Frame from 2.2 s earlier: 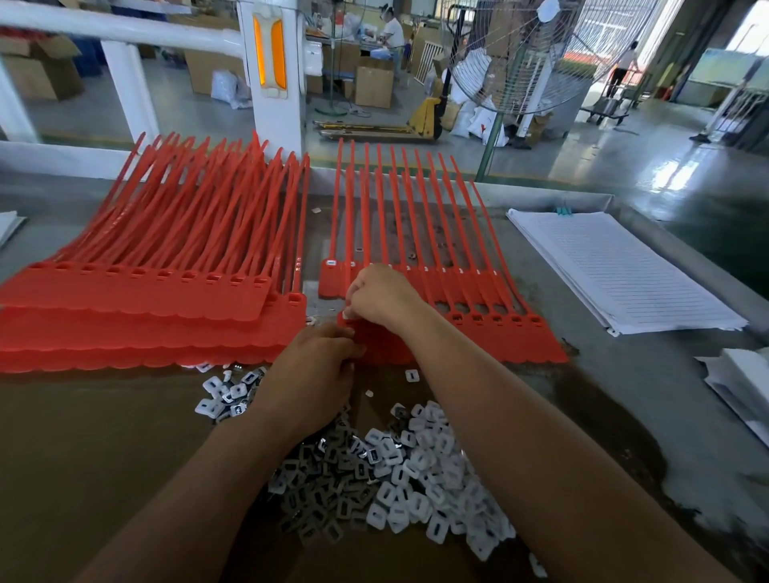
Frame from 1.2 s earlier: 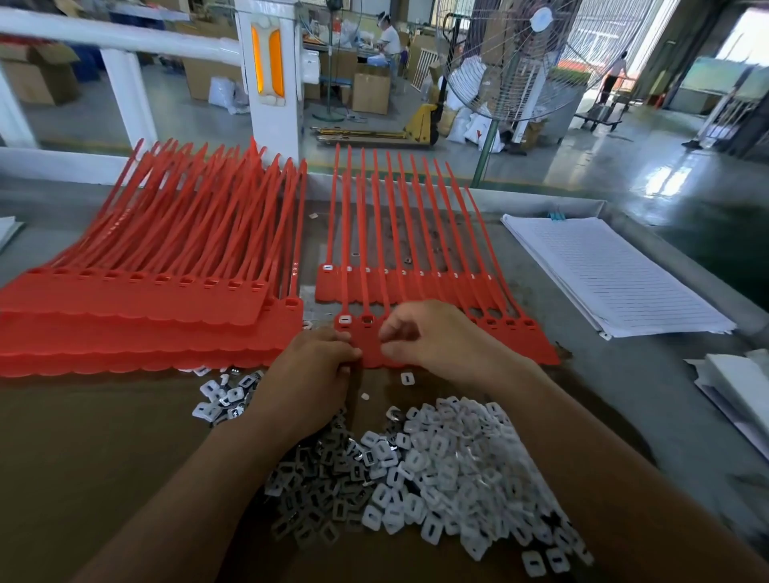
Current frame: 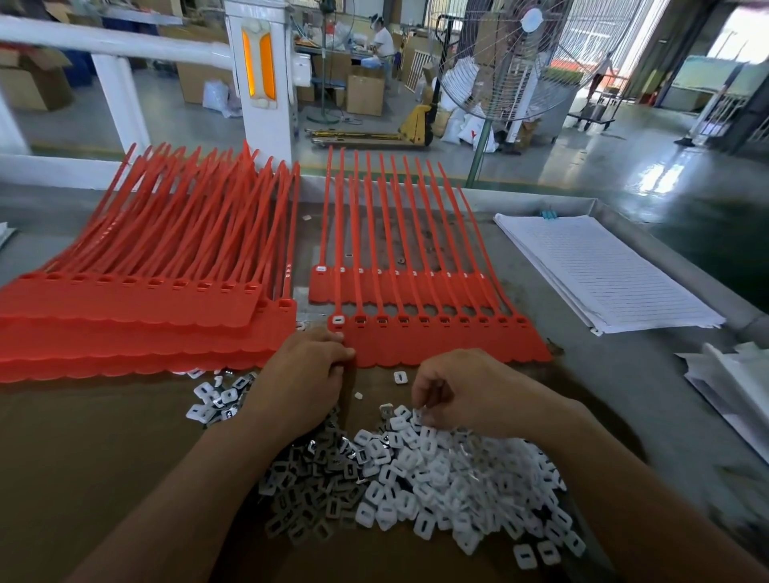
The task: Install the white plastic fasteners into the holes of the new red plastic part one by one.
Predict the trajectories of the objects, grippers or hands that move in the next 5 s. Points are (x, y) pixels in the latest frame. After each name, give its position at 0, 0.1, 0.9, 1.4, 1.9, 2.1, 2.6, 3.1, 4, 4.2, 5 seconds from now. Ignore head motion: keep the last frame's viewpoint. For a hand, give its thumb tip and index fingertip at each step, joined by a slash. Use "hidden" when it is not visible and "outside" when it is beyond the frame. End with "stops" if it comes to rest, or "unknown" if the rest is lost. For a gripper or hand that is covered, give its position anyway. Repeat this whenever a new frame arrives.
white plastic fastener: (419, 412) (418, 409) (410, 374) (367, 319) (359, 321) stops
white plastic fastener: hidden hidden hidden hidden hidden hidden hidden hidden (447, 390) (437, 371) (383, 319)
right hand: (409, 415)/(405, 406) (412, 413)/(416, 406) (397, 359)/(394, 369) (364, 311)/(357, 311) (357, 311)/(349, 314) (357, 313)/(359, 308) (357, 317)/(364, 302) (365, 315)/(366, 313) (438, 388)/(440, 386) (428, 369)/(428, 366) (379, 314)/(375, 314)

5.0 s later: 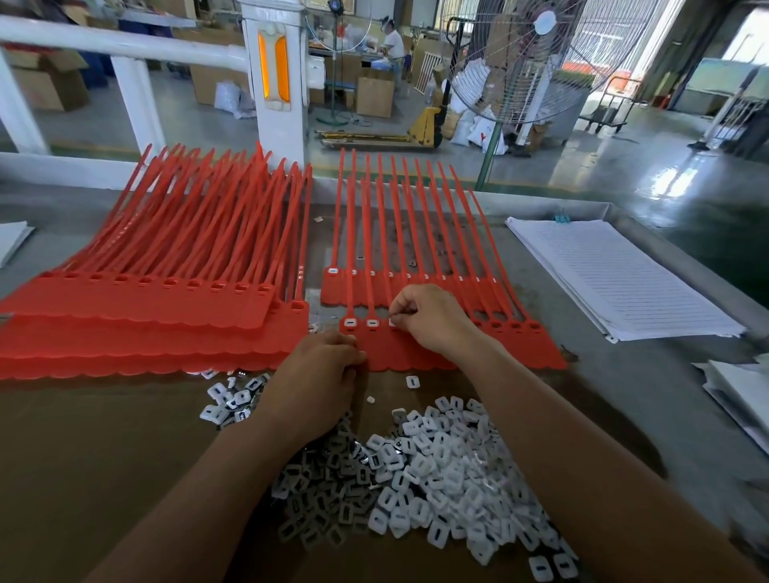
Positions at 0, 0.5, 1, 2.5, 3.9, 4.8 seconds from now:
white plastic fastener: hidden hidden hidden (467, 407) (410, 325) (410, 326)
right hand: (389, 317)/(386, 317) (389, 316)/(387, 318) (385, 318)/(386, 318) (456, 403)/(467, 405) (403, 321)/(401, 319) (403, 323)/(408, 314)

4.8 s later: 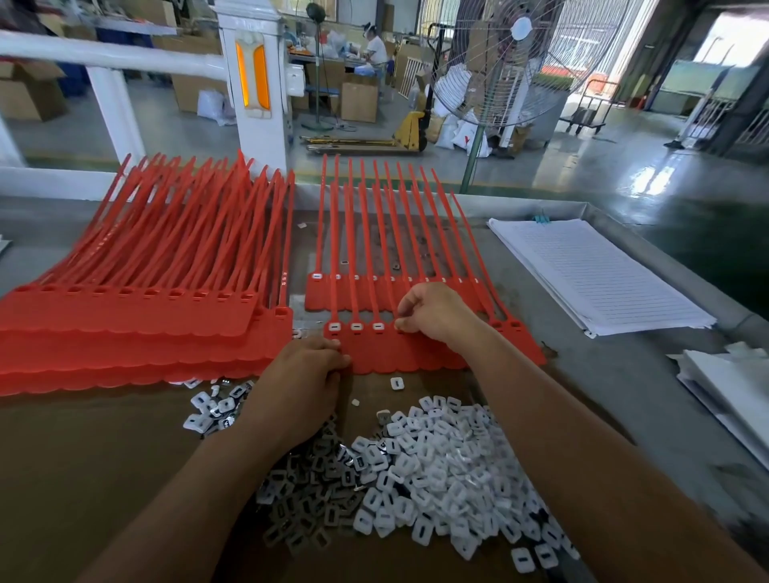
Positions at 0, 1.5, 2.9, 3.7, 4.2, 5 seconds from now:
white plastic fastener: hidden (453, 382) (420, 323) stops
right hand: (391, 323)/(395, 314) (444, 374)/(452, 382) (418, 316)/(414, 315) (416, 322)/(414, 319) (418, 322)/(412, 313) (438, 323)/(436, 321)

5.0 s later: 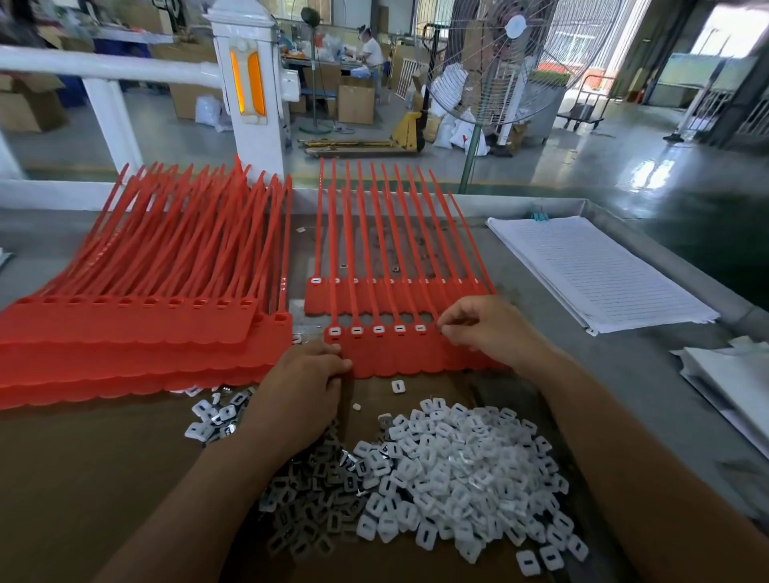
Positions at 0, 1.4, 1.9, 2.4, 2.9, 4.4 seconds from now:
white plastic fastener: hidden (477, 411) (482, 397) (482, 364) (447, 321) (439, 328)
right hand: (437, 327)/(435, 326) (476, 416)/(467, 402) (474, 386)/(465, 392) (476, 369)/(472, 358) (444, 319)/(443, 318) (432, 326)/(438, 319)

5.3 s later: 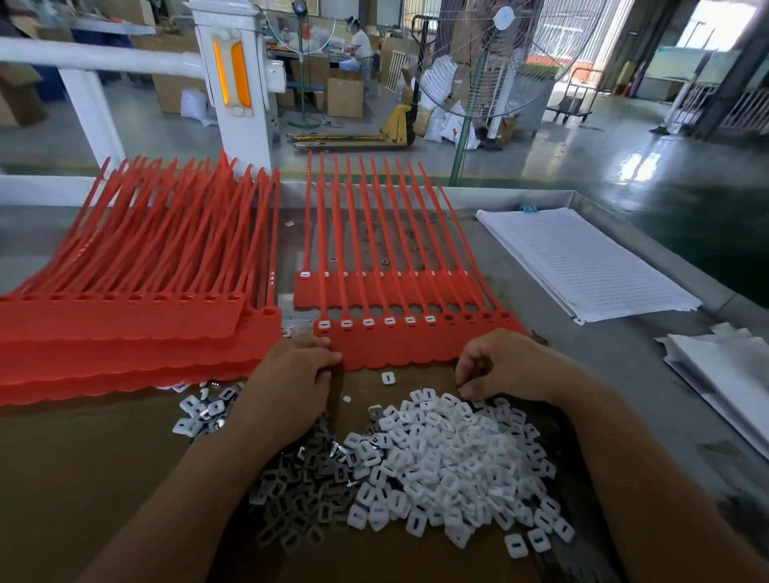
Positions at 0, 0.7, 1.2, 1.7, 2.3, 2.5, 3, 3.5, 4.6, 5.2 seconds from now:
white plastic fastener: (463, 392) (470, 347) (459, 309) (450, 318) stops
white plastic fastener: hidden hidden hidden hidden hidden hidden hidden hidden (492, 370) (493, 339)
right hand: (454, 396)/(456, 386) (458, 335)/(466, 342) (455, 306)/(452, 305) (445, 311)/(442, 315) (443, 317)/(440, 308) (440, 318)/(441, 308) (456, 311)/(441, 305) (482, 356)/(475, 344) (487, 368)/(494, 364) (484, 348)/(488, 336)

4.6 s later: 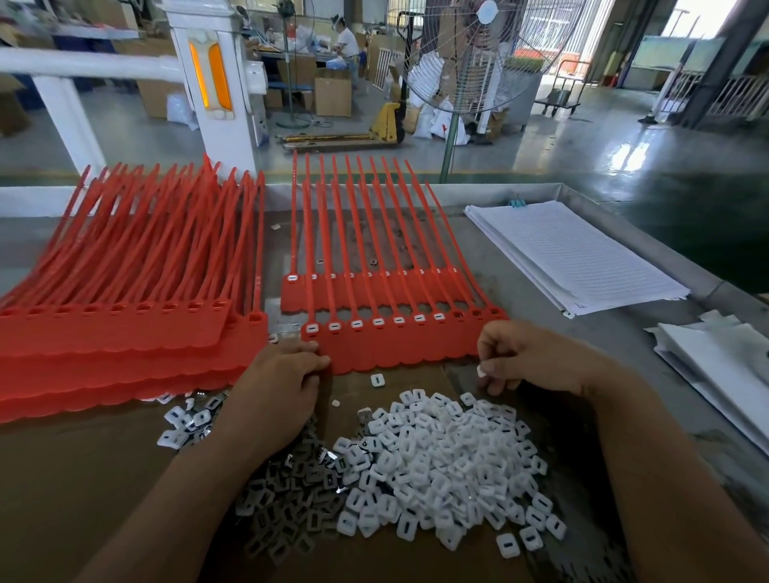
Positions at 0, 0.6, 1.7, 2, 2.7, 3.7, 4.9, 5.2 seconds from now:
white plastic fastener: (482, 370) (482, 338) (456, 315) stops
white plastic fastener: hidden hidden hidden hidden hidden (476, 404) (493, 321) (482, 307)
right hand: (477, 368)/(483, 364) (473, 348)/(476, 335) (454, 314)/(453, 313) (450, 316)/(450, 306) (450, 312)/(454, 305) (477, 411)/(470, 393) (490, 319)/(484, 315) (481, 302)/(475, 300)

